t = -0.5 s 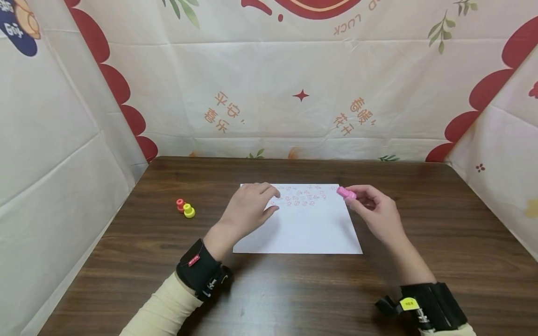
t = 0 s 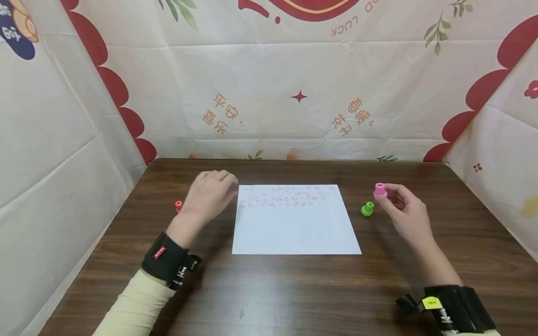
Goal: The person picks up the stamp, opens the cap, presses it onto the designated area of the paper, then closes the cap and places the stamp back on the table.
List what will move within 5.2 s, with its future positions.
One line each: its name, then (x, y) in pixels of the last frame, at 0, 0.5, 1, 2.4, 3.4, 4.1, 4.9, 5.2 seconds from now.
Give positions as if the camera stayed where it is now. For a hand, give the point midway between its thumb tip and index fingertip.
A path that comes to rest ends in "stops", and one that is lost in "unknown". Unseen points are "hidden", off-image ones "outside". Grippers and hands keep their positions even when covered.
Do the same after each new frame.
pink stamp: (380, 189) (401, 193) (395, 201) (389, 210) stops
pink stamp cap: (380, 196) (393, 197) (390, 204) (385, 214) stops
red stamp: (178, 205) (178, 205) (178, 205) (179, 205) (178, 192) (212, 185) (250, 193) (255, 197)
red stamp cap: (180, 211) (180, 211) (180, 211) (180, 209) (184, 194) (219, 188) (256, 194) (262, 198)
left hand: (243, 188) (199, 183) (184, 193) (187, 205) (185, 192) (218, 185) (254, 192) (259, 196)
right hand: (386, 193) (405, 196) (401, 202) (396, 209) (402, 194) (371, 184) (338, 189) (331, 195)

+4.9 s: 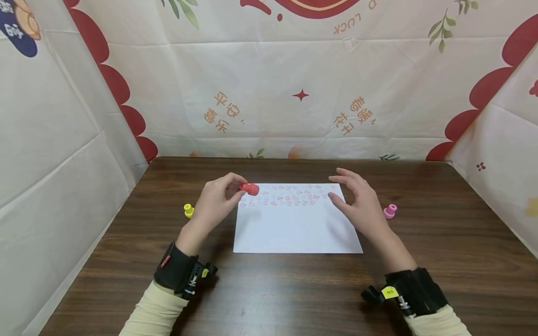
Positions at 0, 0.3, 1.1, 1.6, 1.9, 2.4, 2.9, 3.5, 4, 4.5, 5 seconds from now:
red stamp: (249, 189) (254, 193) (268, 202) (279, 206) (283, 211) (284, 214) (272, 203) (272, 199) (284, 189) (305, 187) (319, 191)
red stamp cap: (256, 190) (261, 194) (275, 203) (286, 206) (291, 211) (293, 214) (303, 206) (310, 200) (325, 190) (334, 189) (347, 190)
left hand: (254, 189) (259, 193) (273, 203) (283, 208) (288, 212) (290, 216) (277, 204) (276, 200) (289, 189) (313, 184) (330, 189)
right hand: (338, 187) (331, 192) (317, 199) (303, 205) (300, 212) (300, 215) (311, 208) (317, 202) (332, 192) (341, 191) (353, 191)

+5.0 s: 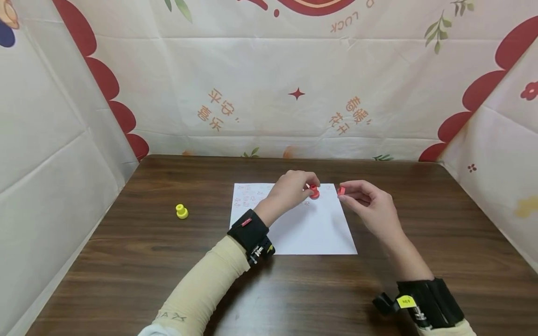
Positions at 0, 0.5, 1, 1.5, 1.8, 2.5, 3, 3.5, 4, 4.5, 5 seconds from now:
red stamp: (314, 192) (317, 197) (318, 198) (319, 201) (320, 201) (320, 200) (319, 201) (320, 200) (319, 202) (319, 202) (322, 184)
left hand: (325, 190) (329, 197) (328, 198) (327, 200) (328, 200) (326, 202) (325, 201) (327, 200) (326, 201) (326, 200) (334, 186)

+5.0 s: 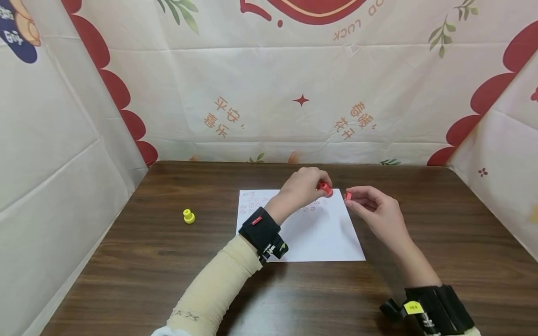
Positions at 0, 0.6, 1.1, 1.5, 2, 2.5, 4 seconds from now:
red stamp: (326, 189) (306, 188) (278, 195) (264, 203) (262, 204) (273, 204) (288, 220)
red stamp cap: (349, 196) (343, 195) (344, 198) (345, 202) (342, 201) (331, 200) (313, 216)
left hand: (338, 190) (317, 188) (289, 196) (274, 204) (272, 205) (283, 206) (298, 220)
right hand: (355, 198) (349, 197) (351, 200) (351, 204) (348, 202) (337, 202) (320, 217)

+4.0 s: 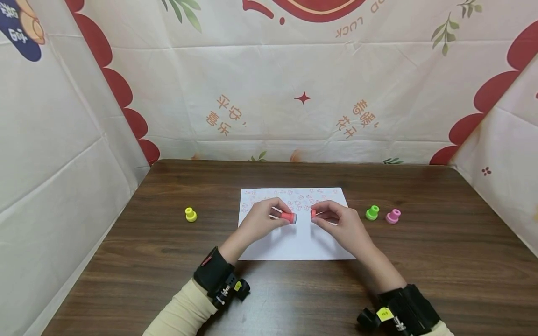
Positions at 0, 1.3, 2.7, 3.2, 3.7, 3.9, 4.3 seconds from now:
red stamp: (289, 217) (295, 217) (296, 214) (295, 215) (294, 213) (296, 213) (305, 205)
red stamp cap: (314, 214) (307, 216) (304, 214) (303, 216) (302, 215) (305, 214) (313, 207)
left hand: (299, 218) (304, 217) (307, 215) (306, 216) (306, 215) (303, 212) (291, 203)
right hand: (321, 215) (313, 218) (311, 216) (310, 217) (310, 217) (312, 215) (319, 208)

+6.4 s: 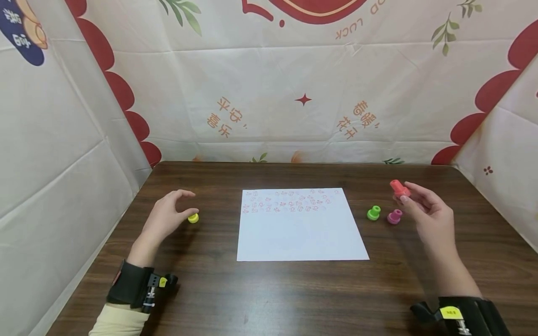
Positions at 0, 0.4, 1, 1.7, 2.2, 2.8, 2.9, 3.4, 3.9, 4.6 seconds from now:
red stamp: (398, 188) (419, 190) (438, 201) (428, 214) (427, 221) stops
red stamp cap: (404, 193) (421, 197) (436, 205) (423, 217) (423, 224) stops
yellow stamp: (193, 217) (193, 217) (193, 217) (192, 216) (193, 218) (191, 218) (190, 218) (190, 216) (190, 214) (195, 206)
left hand: (204, 203) (204, 209) (206, 214) (204, 214) (201, 215) (200, 215) (199, 215) (199, 213) (200, 211) (203, 204)
right hand: (410, 192) (429, 194) (445, 203) (437, 216) (436, 222) (437, 223) (437, 222) (438, 216) (438, 208) (432, 196)

